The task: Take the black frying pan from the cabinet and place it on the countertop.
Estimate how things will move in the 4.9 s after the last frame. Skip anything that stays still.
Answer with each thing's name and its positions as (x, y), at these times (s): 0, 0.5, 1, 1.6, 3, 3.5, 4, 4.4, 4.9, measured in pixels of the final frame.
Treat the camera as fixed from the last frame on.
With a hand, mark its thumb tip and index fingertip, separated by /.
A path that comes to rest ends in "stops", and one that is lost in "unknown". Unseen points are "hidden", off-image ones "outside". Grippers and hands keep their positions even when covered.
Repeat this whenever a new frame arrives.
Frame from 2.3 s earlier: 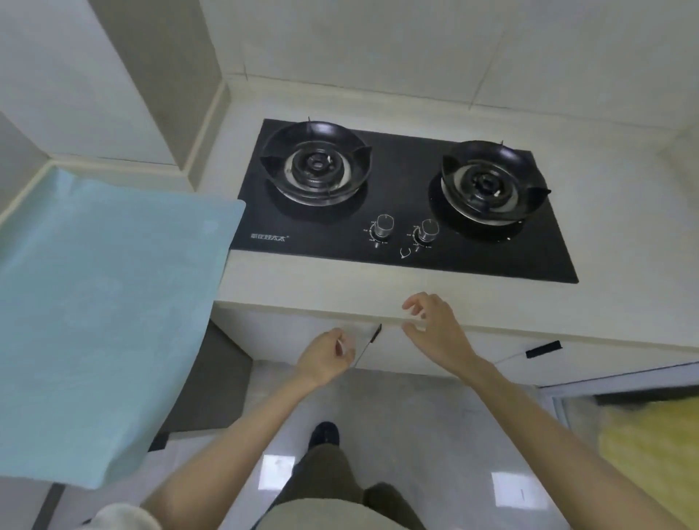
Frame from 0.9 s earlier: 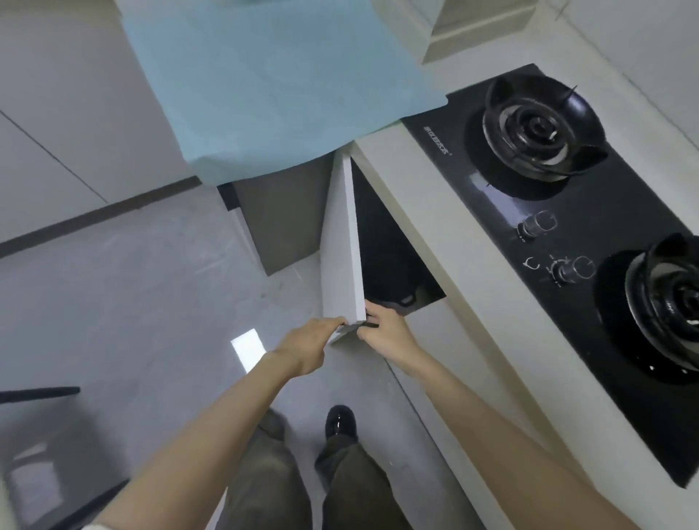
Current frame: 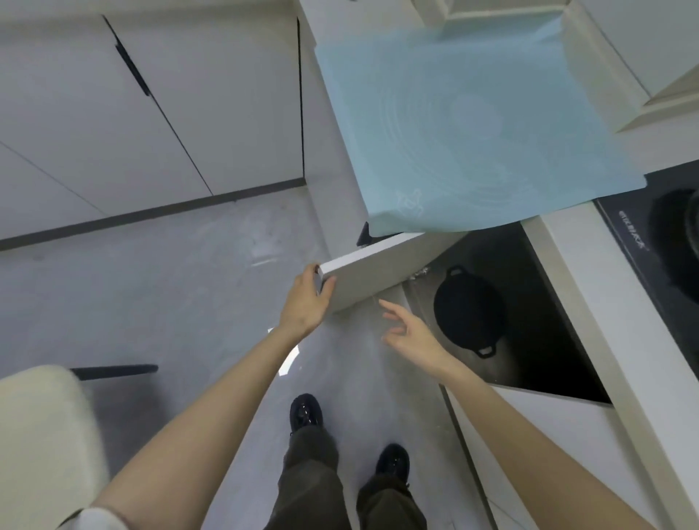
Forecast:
white cabinet door with black handle: (388, 268) (372, 260) (361, 219) stops
black two-handled frying pan: (470, 310) (470, 310) (470, 310) (470, 310) (459, 309) (443, 310) (435, 308) (430, 312) (432, 330)
left hand: (332, 276)/(321, 266) (329, 268)/(309, 239) (396, 304)/(390, 289) (427, 312)/(428, 302) (409, 318)/(409, 310) (415, 322)/(411, 319) (399, 315)/(403, 320) (396, 319)/(399, 322) (400, 337)/(405, 338)
right hand: (385, 337)/(382, 299) (399, 325)/(395, 295) (444, 348)/(444, 330) (440, 336)/(444, 324) (429, 342)/(442, 337) (425, 352)/(427, 331) (428, 353)/(423, 331) (431, 350)/(418, 332) (453, 367)/(432, 340)

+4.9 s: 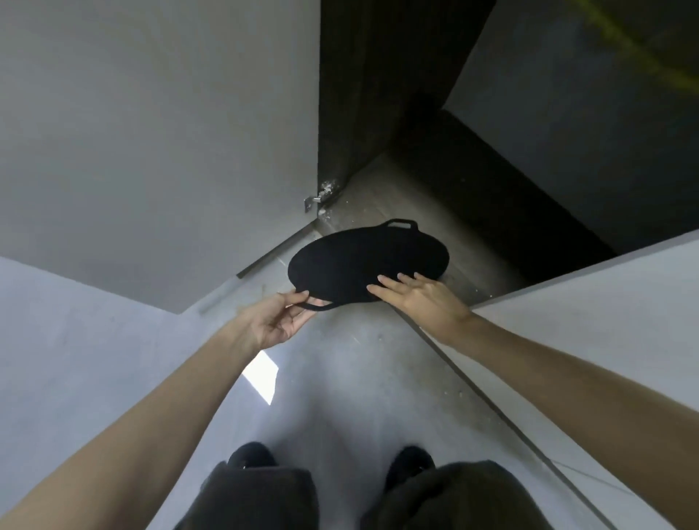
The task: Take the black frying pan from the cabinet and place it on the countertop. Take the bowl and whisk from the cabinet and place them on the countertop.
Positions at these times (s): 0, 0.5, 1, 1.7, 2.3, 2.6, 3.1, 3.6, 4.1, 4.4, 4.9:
black two-handled frying pan: (368, 263) (270, 300) hidden hidden hidden hidden outside outside outside stops
left hand: (311, 298)/(319, 296) outside/(56, 423) unknown
right hand: (421, 304)/(368, 276) (454, 380)/(267, 348) unknown

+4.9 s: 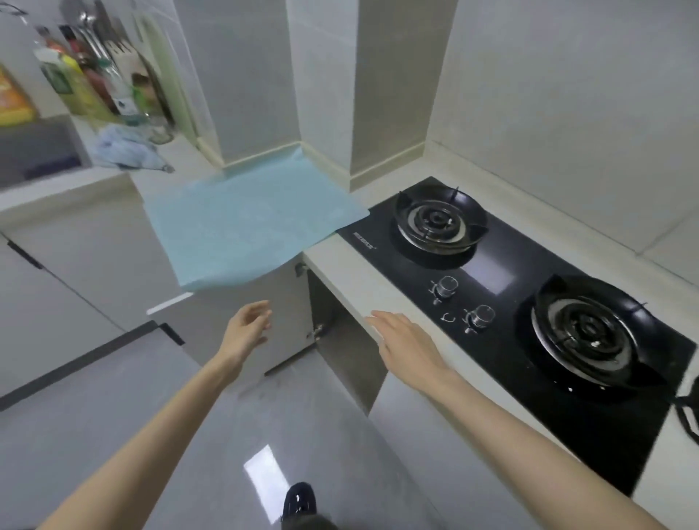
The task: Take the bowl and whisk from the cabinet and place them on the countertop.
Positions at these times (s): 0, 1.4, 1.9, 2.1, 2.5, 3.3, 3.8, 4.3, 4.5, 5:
white cabinet door with black handle: (246, 322) (272, 344) (316, 341) (318, 338) (330, 330) (316, 320) stops
left hand: (267, 314)/(269, 304) (211, 354)/(221, 343) (313, 368)/(320, 353) (325, 363)/(334, 346) (361, 343)/(367, 340) (454, 396)/(468, 386) (553, 520)/(580, 512) (537, 526)/(570, 512) (529, 523)/(569, 512) outside
right hand: (384, 337)/(366, 312) (264, 284)/(238, 263) (362, 323)/(344, 295) (392, 343)/(383, 315) (418, 359)/(402, 331) (529, 433)/(510, 403) outside outside outside outside

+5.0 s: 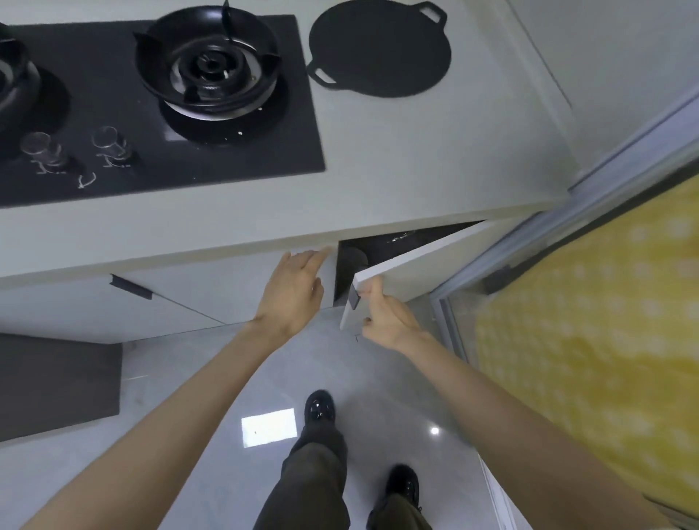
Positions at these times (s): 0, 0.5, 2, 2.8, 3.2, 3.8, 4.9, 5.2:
narrow white cabinet door with black handle: (426, 270) (460, 289) (505, 290) stops
white bowl: (353, 260) (353, 260) (353, 260) (353, 260) (353, 260) (350, 264) (384, 316) (367, 346)
wire whisk with wooden handle: hidden (370, 267) (370, 267) (370, 267) (370, 267) (364, 268) (399, 322) (397, 346)
left hand: (310, 277)/(323, 244) (423, 386)/(464, 359) (407, 360)/(411, 343) (333, 320)/(334, 310) (331, 313)/(328, 307) (345, 301)/(343, 294) (358, 341)/(353, 331) (355, 348)/(345, 342)
right hand: (369, 321)/(367, 290) (484, 422)/(481, 385) (486, 388)/(475, 380) (390, 303)/(385, 296) (371, 292)/(362, 276) (360, 279)/(358, 273) (429, 349)/(418, 337) (411, 349)/(411, 356)

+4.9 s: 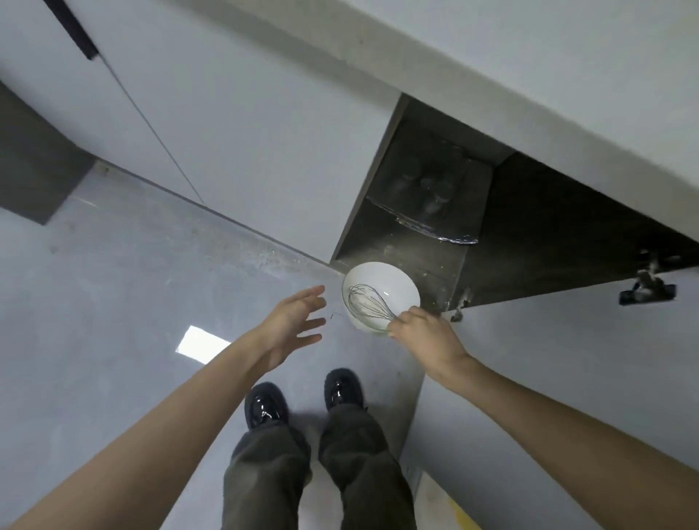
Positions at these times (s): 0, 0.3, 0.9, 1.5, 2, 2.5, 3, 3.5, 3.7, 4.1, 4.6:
narrow white cabinet door with black handle: (568, 377) (568, 377) (568, 377) (568, 377) (568, 377) (568, 377) (568, 377) (568, 377) (568, 377) outside outside
white bowl: (380, 297) (327, 305) outside outside outside outside outside outside stops
wire whisk with wooden handle: (393, 318) (373, 338) (384, 141) outside outside outside outside outside stops
left hand: (323, 301)/(327, 287) (302, 291)/(298, 278) unknown
right hand: (409, 379)/(406, 354) (392, 358)/(385, 369) (405, 161)/(362, 187) outside outside outside outside outside outside outside outside

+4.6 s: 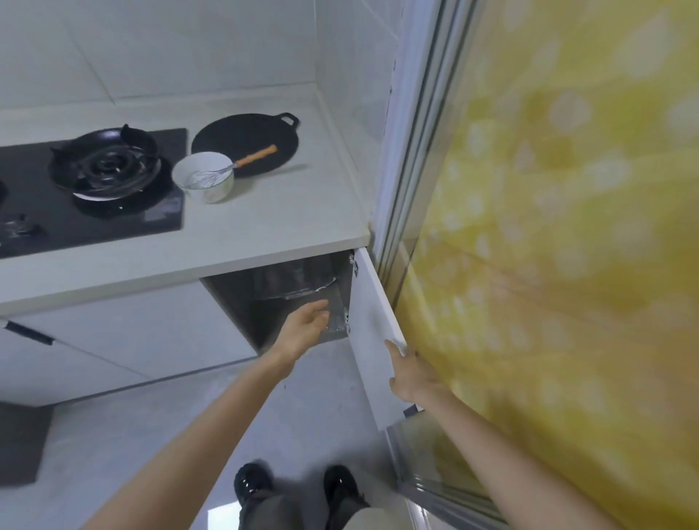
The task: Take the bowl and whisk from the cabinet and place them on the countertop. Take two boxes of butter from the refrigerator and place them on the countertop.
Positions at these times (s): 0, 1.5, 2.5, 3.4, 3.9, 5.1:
narrow white cabinet door with black handle: (378, 339) (333, 313) (329, 319) hidden hidden hidden
left hand: (325, 316)/(326, 303) (141, 326)/(151, 317) (170, 289)/(190, 285) unknown
right hand: (398, 376)/(388, 337) (227, 332)/(235, 308) (232, 298)/(221, 285) outside unknown

